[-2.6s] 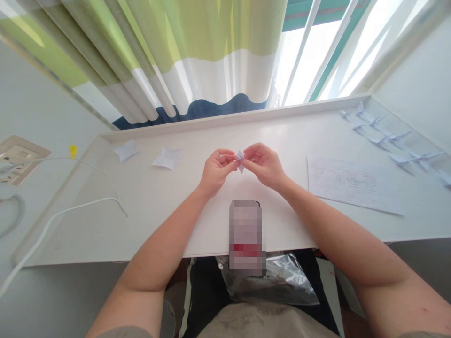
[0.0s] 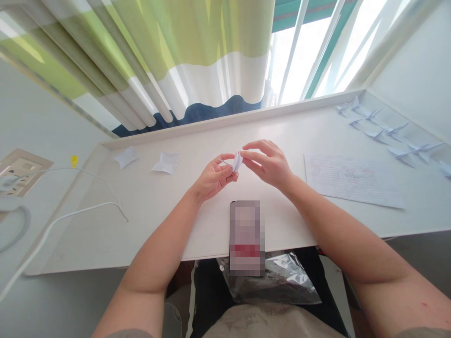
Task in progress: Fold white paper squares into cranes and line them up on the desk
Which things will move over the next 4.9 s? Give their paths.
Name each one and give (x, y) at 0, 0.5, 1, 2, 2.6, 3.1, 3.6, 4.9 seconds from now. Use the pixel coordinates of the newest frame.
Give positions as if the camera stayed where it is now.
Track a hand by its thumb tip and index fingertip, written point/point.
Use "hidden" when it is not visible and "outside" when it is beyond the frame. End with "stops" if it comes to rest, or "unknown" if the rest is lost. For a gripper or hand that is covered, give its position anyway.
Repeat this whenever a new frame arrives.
left hand: (233, 168)/(234, 157) (230, 170)/(233, 159) (228, 156)/(222, 163) (237, 162)/(235, 165) (239, 161)/(236, 161) (239, 161)/(236, 160) (239, 160)/(233, 160) (238, 158)/(234, 163)
right hand: (243, 158)/(237, 159) (241, 163)/(236, 163) (242, 159)/(240, 164) (235, 162)/(238, 167) (233, 161)/(239, 159) (234, 163)/(236, 159) (234, 160)/(237, 162) (236, 163)/(241, 146)

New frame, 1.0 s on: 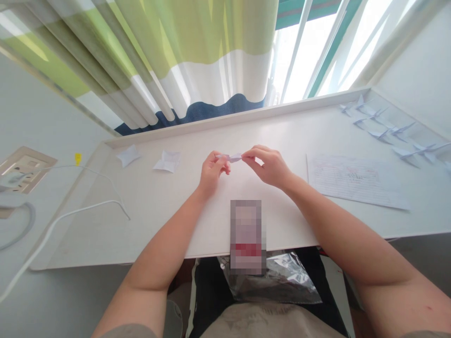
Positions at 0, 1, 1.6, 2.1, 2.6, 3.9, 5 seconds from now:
white paper crane: (233, 158) (236, 162) (236, 160) (240, 155) (243, 156) (241, 154) (237, 155)
left hand: (229, 155)/(224, 162) (238, 161)/(237, 164) (240, 160)/(237, 160) (241, 160)/(237, 159) (240, 159)/(235, 159) (239, 157)/(236, 162) (238, 157)/(231, 156)
right hand: (244, 158)/(241, 163) (236, 161)/(240, 166) (235, 160)/(241, 158) (236, 162)/(238, 158) (236, 159)/(238, 161) (237, 162)/(243, 144) (241, 155)/(242, 149)

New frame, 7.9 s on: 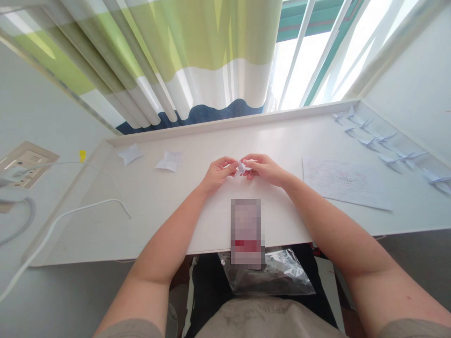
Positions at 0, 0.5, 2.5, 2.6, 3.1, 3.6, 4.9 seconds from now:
white paper crane: (241, 168) (241, 167) (436, 190) (435, 191) (420, 188) (437, 175) (408, 185)
left hand: (242, 163)/(237, 167) (242, 168)/(236, 158) (428, 186)/(427, 186) (427, 187)/(426, 189) (411, 184)/(408, 188) (420, 171)/(407, 177) (396, 178)/(390, 181)

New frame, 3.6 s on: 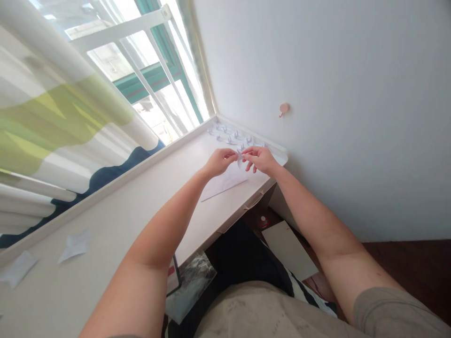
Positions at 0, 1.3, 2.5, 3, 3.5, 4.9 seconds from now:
white paper crane: (240, 157) (234, 168) (258, 160) (257, 159) (256, 158) (256, 156)
left hand: (236, 157)/(237, 162) (233, 165)/(233, 167) (255, 159)/(255, 161) (254, 160)/(254, 162) (251, 159)/(252, 161) (231, 163)/(236, 162)
right hand: (236, 156)/(240, 157) (228, 165)/(234, 165) (259, 159)/(259, 161) (258, 159)/(257, 160) (257, 156)/(256, 156) (254, 160)/(248, 161)

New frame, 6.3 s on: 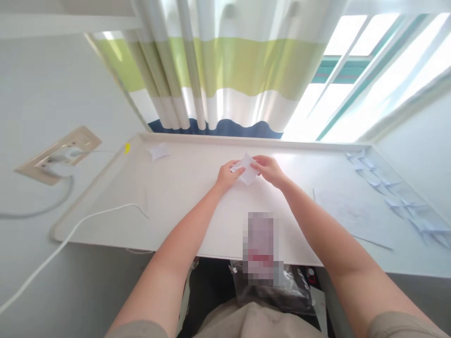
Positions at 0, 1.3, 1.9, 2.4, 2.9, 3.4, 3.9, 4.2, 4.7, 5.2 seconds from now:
creased white paper square: (246, 169) (271, 186) (271, 195) (270, 179) (270, 182) (264, 180) (272, 180) (273, 175) (271, 180) (272, 185)
left hand: (244, 168)/(242, 164) (271, 179)/(263, 179) (271, 187)/(266, 187) (273, 183)/(265, 175) (273, 179)/(265, 179) (270, 169)/(257, 178) (272, 177)/(257, 175) (274, 180)/(264, 171) (261, 175)/(264, 173) (269, 181)/(260, 174)
right hand: (247, 166)/(247, 165) (269, 180)/(268, 181) (269, 190)/(272, 194) (269, 178)/(270, 183) (266, 180)/(268, 180) (267, 184)/(270, 182) (272, 179)/(275, 176) (275, 176)/(278, 176) (278, 176)/(276, 176) (274, 181)/(278, 174)

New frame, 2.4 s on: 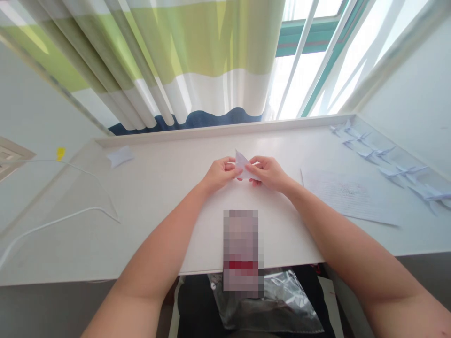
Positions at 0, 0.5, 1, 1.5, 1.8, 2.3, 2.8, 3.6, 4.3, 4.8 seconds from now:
creased white paper square: (244, 166) (244, 170) (233, 169) (244, 167) (245, 162) (245, 168) (248, 174) (250, 174) (243, 167) (248, 177)
left hand: (248, 171)/(242, 163) (247, 166)/(241, 168) (239, 154)/(232, 168) (245, 164)/(231, 165) (247, 166)/(239, 160) (235, 164)/(238, 162) (245, 169)/(235, 163) (239, 159)/(236, 162) (247, 164)/(240, 164) (244, 167)/(233, 178)
right hand: (241, 165)/(248, 171) (241, 169)/(245, 169) (242, 173)/(246, 171) (247, 166)/(251, 163) (249, 162)/(255, 162) (253, 162)/(253, 162) (250, 169)/(256, 160) (251, 169)/(259, 174) (249, 163)/(255, 170) (251, 163)/(260, 171)

